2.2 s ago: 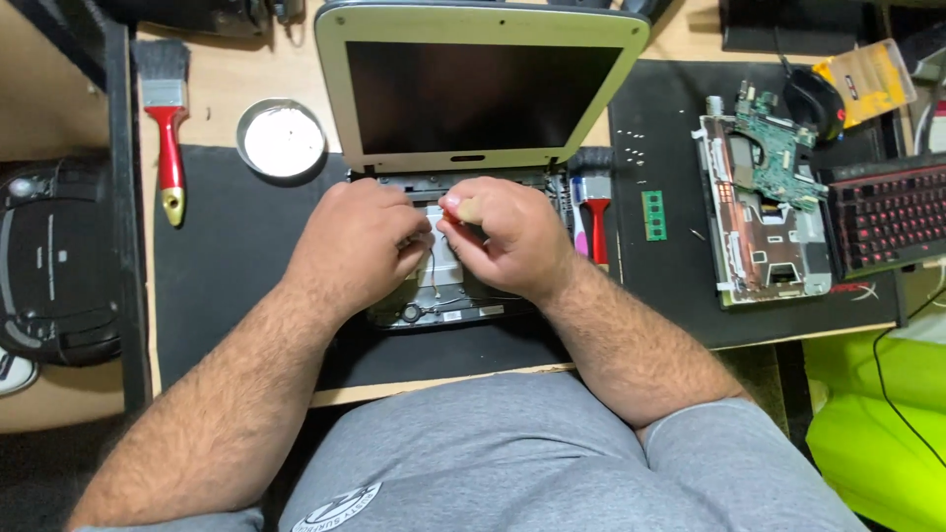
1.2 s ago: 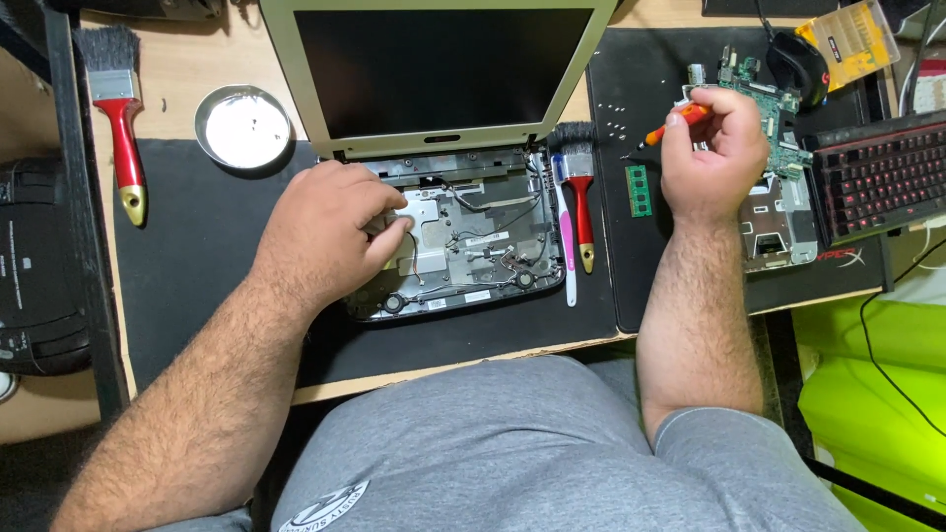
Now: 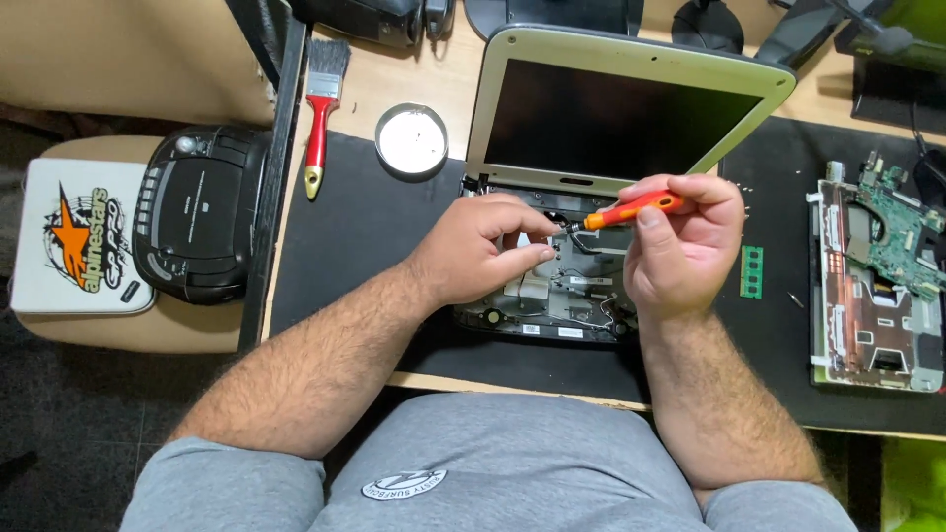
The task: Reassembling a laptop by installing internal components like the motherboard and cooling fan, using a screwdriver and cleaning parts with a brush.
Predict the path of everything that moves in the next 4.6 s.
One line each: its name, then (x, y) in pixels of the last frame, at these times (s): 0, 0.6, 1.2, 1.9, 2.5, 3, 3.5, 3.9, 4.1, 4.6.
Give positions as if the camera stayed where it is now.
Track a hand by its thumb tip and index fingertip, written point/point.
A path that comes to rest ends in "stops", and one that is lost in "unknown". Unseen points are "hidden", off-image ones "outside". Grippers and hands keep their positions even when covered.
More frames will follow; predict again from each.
orange-red screwdriver: (628, 211) (630, 218) (629, 220) (623, 225) (622, 236) (623, 235) (621, 236) stops
tiny screw: (559, 232) (545, 233) (543, 228) (542, 224) (543, 223) (543, 225) (542, 227) (541, 231) (543, 233) (539, 240)
left hand: (549, 247)/(558, 233) (537, 239)/(545, 232) (529, 229)/(543, 214) (536, 227)/(538, 208) (538, 226)/(537, 203) (537, 227)/(538, 202) (538, 230)/(540, 207) (536, 232)/(541, 216) (535, 237)/(542, 222) (488, 188)/(485, 168)
right hand: (653, 205)/(682, 189) (646, 218)/(680, 201) (654, 222)/(686, 207) (648, 237)/(687, 224) (630, 250)/(673, 241) (636, 247)/(679, 239) (632, 249)/(675, 240) (627, 257)/(669, 235) (631, 258)/(670, 231) (617, 256)/(673, 227)

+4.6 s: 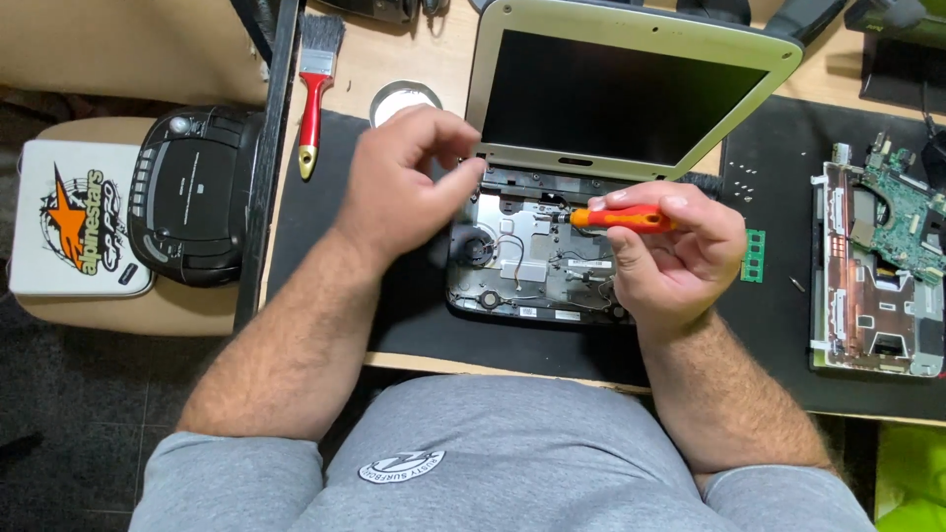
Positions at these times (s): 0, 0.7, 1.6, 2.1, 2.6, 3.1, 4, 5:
orange-red screwdriver: (613, 217) (488, 202) (480, 206) (491, 201) (494, 202) (491, 206) (492, 205) (478, 207)
left hand: (483, 164)/(480, 143) (454, 238)/(458, 213) (454, 236)/(459, 221) (463, 230)/(468, 212) (467, 223)/(470, 219) (466, 227)/(462, 225) (463, 227)/(460, 211) (447, 224)/(461, 220)
right hand: (614, 232)/(671, 201) (478, 213)/(488, 181) (472, 216)/(476, 186) (484, 209)/(503, 178) (490, 210)/(510, 179) (485, 218)/(503, 185) (484, 215)/(500, 183) (478, 214)/(476, 191)

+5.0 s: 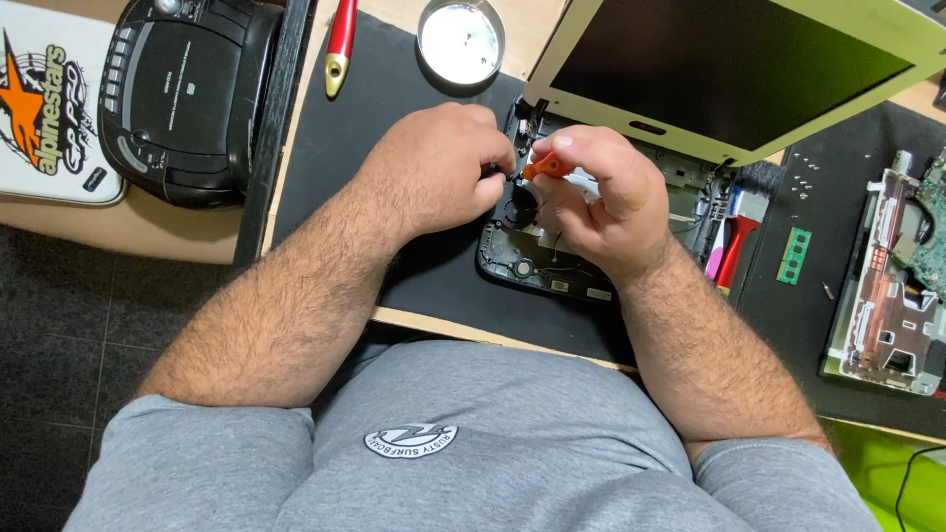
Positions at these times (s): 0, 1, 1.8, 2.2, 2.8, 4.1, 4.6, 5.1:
left hand: (494, 177)/(506, 174) (564, 186)/(538, 159) (531, 166)/(537, 165) (535, 171)/(517, 174) (463, 107)/(490, 102) (499, 162)/(521, 125) (498, 162)/(515, 131) (502, 160)/(508, 146)
right hand: (541, 173)/(554, 146) (513, 172)/(566, 171) (543, 159)/(544, 140) (537, 165)/(558, 170) (528, 178)/(557, 159) (550, 164)/(551, 150) (534, 165)/(564, 142) (517, 172)/(557, 164)

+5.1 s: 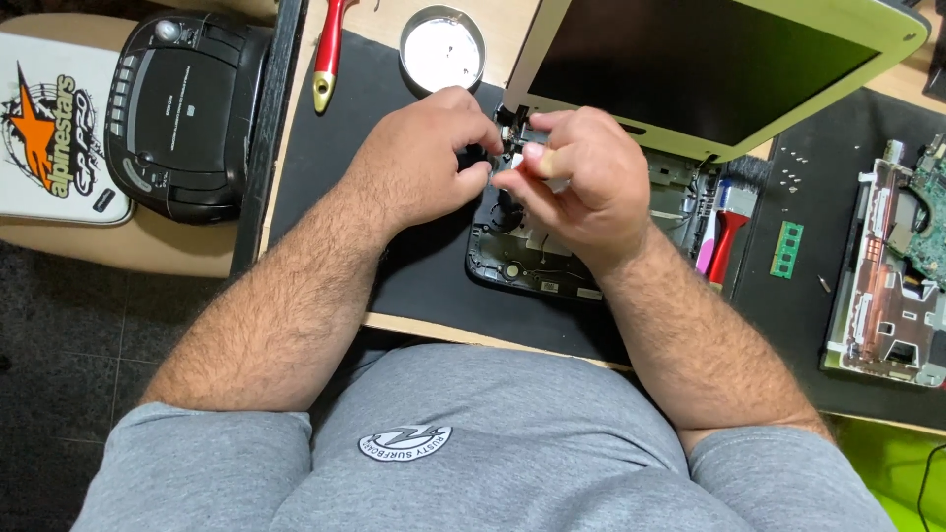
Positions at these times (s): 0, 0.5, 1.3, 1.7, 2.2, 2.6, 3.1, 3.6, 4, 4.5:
orange-red screwdriver: (525, 166) (522, 165) (528, 163) (519, 166) (509, 175) (518, 164) (508, 169) (518, 165) (514, 165) (596, 177)
left hand: (488, 167)/(494, 153) (485, 165)/(491, 163) (485, 167)/(491, 165) (484, 173)/(489, 179) (495, 182)/(487, 183) (488, 177)/(480, 184) (485, 176)/(486, 182) stops
right hand: (497, 178)/(534, 168) (503, 171)/(512, 157) (509, 172)/(532, 158) (502, 173)/(517, 162) (502, 167)/(516, 171) (503, 167)/(526, 163) (488, 170)/(512, 171) (494, 172)/(522, 160) (502, 172)/(524, 168) (565, 190)/(594, 167)

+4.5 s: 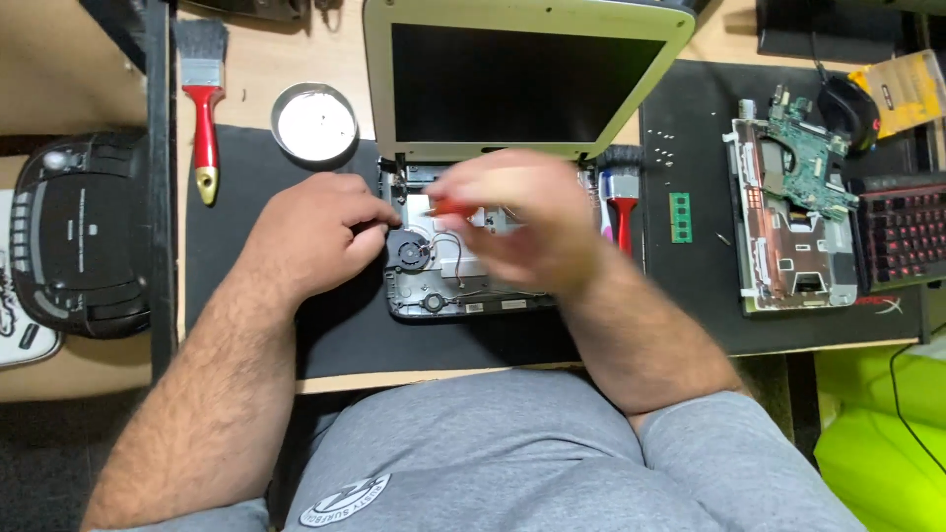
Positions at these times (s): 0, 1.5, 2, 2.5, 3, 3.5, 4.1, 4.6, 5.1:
orange-red screwdriver: (455, 207) (697, 166) (514, 170) (500, 175) (496, 188) (478, 219) (472, 236) (461, 242) (454, 244)
tiny screw: hidden (608, 186) (432, 212) (420, 217) (417, 226) (421, 241) (424, 255) stops
left hand: (381, 222)/(390, 226) (406, 233)/(416, 225) (415, 243)/(412, 204) (415, 220)/(419, 210) (417, 226)/(417, 230) (426, 243)/(417, 243) (427, 263)/(413, 260) (429, 267)/(415, 261) (425, 259)/(412, 257)
right hand: (436, 224)/(445, 201) (688, 160)/(752, 143) (525, 165)/(561, 134) (508, 171)/(546, 140) (499, 182)/(541, 155) (466, 227)/(508, 203) (459, 245)/(487, 217) (445, 256)/(466, 230) (443, 257)/(462, 232)

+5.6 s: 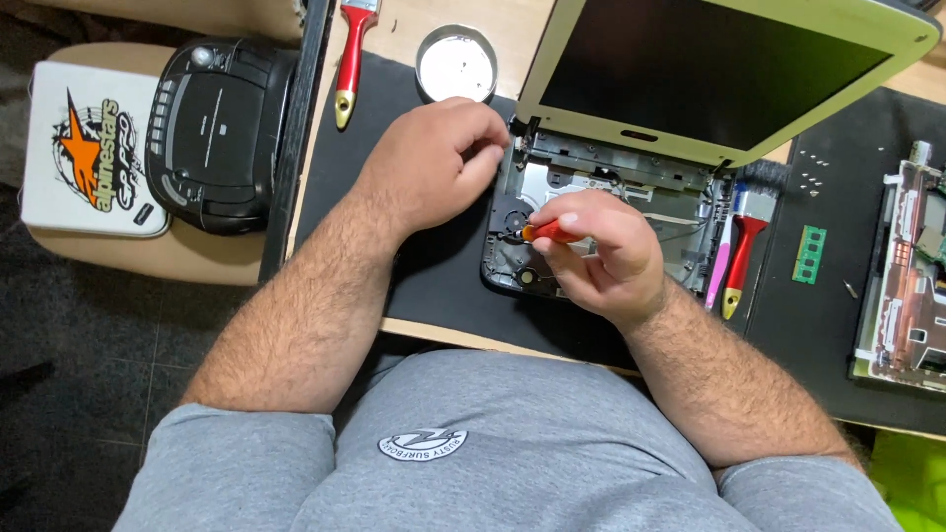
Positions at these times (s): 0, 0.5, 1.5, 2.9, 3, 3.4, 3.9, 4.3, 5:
orange-red screwdriver: (547, 231) (525, 233) (503, 238) (519, 226) (517, 228) (517, 234) (514, 226) stops
left hand: (495, 149)/(503, 147) (503, 189)/(507, 181) (505, 228)/(507, 217) (524, 239)/(519, 231) (529, 244)/(517, 240) (528, 250)/(509, 242) (541, 272)/(508, 243) (525, 246)/(514, 233) (530, 244)/(518, 239)
right hand: (534, 241)/(558, 223) (518, 243)/(530, 228) (494, 252)/(503, 239) (511, 235)/(520, 224) (501, 236)/(518, 234) (501, 250)/(519, 245) (489, 242)/(519, 231) (498, 236)/(524, 220) (500, 240)/(510, 229)

